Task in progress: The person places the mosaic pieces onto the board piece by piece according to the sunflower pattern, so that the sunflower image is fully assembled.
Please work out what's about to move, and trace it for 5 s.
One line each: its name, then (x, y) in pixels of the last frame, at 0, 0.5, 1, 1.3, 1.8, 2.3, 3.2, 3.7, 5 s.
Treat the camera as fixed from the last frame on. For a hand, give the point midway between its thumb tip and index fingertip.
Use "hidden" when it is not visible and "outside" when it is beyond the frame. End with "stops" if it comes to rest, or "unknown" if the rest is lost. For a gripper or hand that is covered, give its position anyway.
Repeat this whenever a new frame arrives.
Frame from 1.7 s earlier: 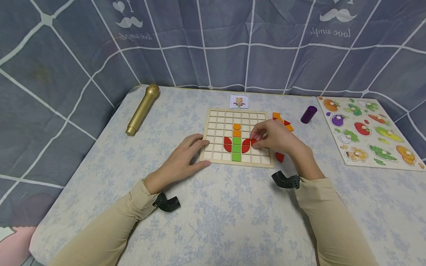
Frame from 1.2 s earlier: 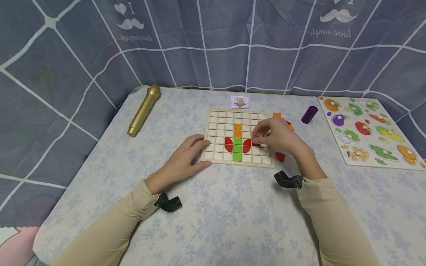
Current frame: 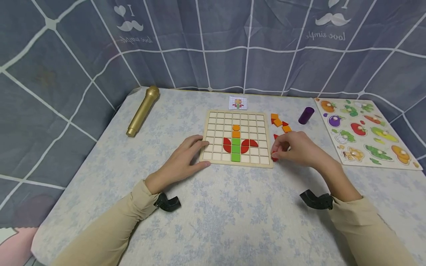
red quarter-circle tile: (274, 157) (244, 140) (220, 139) stops
red triangle tile: (276, 137) (276, 137) (276, 137) (276, 137) (276, 137) (276, 137) (275, 135) (270, 129) (243, 134)
right hand: (272, 156) (244, 139) (220, 136) (218, 137) (222, 134) (228, 130) (271, 137) (266, 131) (243, 134)

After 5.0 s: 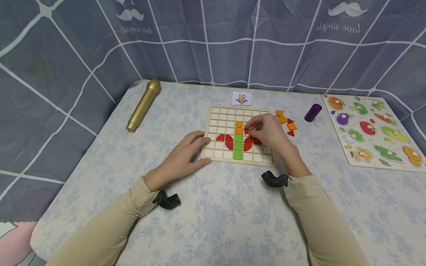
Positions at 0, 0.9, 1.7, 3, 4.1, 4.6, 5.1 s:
red triangle tile: (291, 133) (291, 134) (280, 130) (230, 129) stops
orange square tile: (283, 120) (283, 120) (283, 120) (283, 120) (280, 118) (282, 118) (252, 122)
right hand: (246, 131) (292, 129) (279, 131) (227, 129) (277, 112) (281, 117) (250, 117)

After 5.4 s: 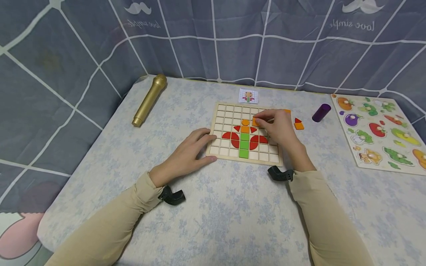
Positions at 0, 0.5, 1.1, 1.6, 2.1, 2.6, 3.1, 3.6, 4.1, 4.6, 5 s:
orange square tile: (288, 112) (288, 112) (288, 112) (288, 112) (286, 113) (285, 114) (287, 115) (281, 110) (242, 120) (237, 122) (237, 122)
right hand: (253, 118) (251, 121) (259, 117) (290, 108) (286, 114) (285, 113) (286, 114) (280, 109) (240, 119) (236, 121) (236, 119)

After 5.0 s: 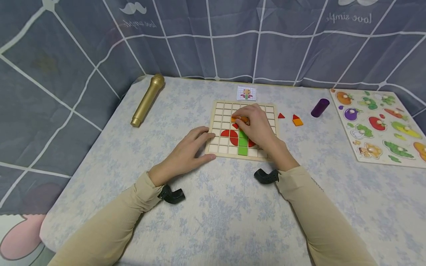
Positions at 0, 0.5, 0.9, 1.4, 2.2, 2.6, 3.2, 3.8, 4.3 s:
orange square tile: (298, 122) (298, 122) (298, 122) (299, 122) (261, 113) (247, 112) stops
right hand: (234, 117) (252, 113) (266, 107) (298, 123) (261, 113) (246, 112) (249, 110) (277, 114) (279, 117)

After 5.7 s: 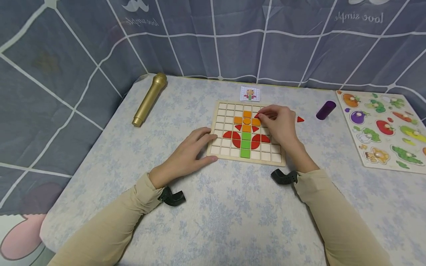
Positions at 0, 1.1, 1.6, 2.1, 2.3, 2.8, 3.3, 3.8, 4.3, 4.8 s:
red triangle tile: (300, 119) hidden (300, 117) (289, 113) (271, 109) (242, 109) (239, 114) stops
right hand: (258, 113) (286, 108) (298, 116) (287, 112) (269, 109) (240, 106) (235, 112) (246, 111) (247, 114) (269, 125)

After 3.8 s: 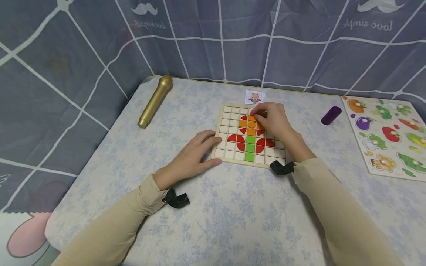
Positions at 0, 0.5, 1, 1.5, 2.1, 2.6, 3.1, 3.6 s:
right hand: (251, 115) (252, 117) (274, 128) (269, 143) (260, 144) (259, 144) (268, 139) (296, 139)

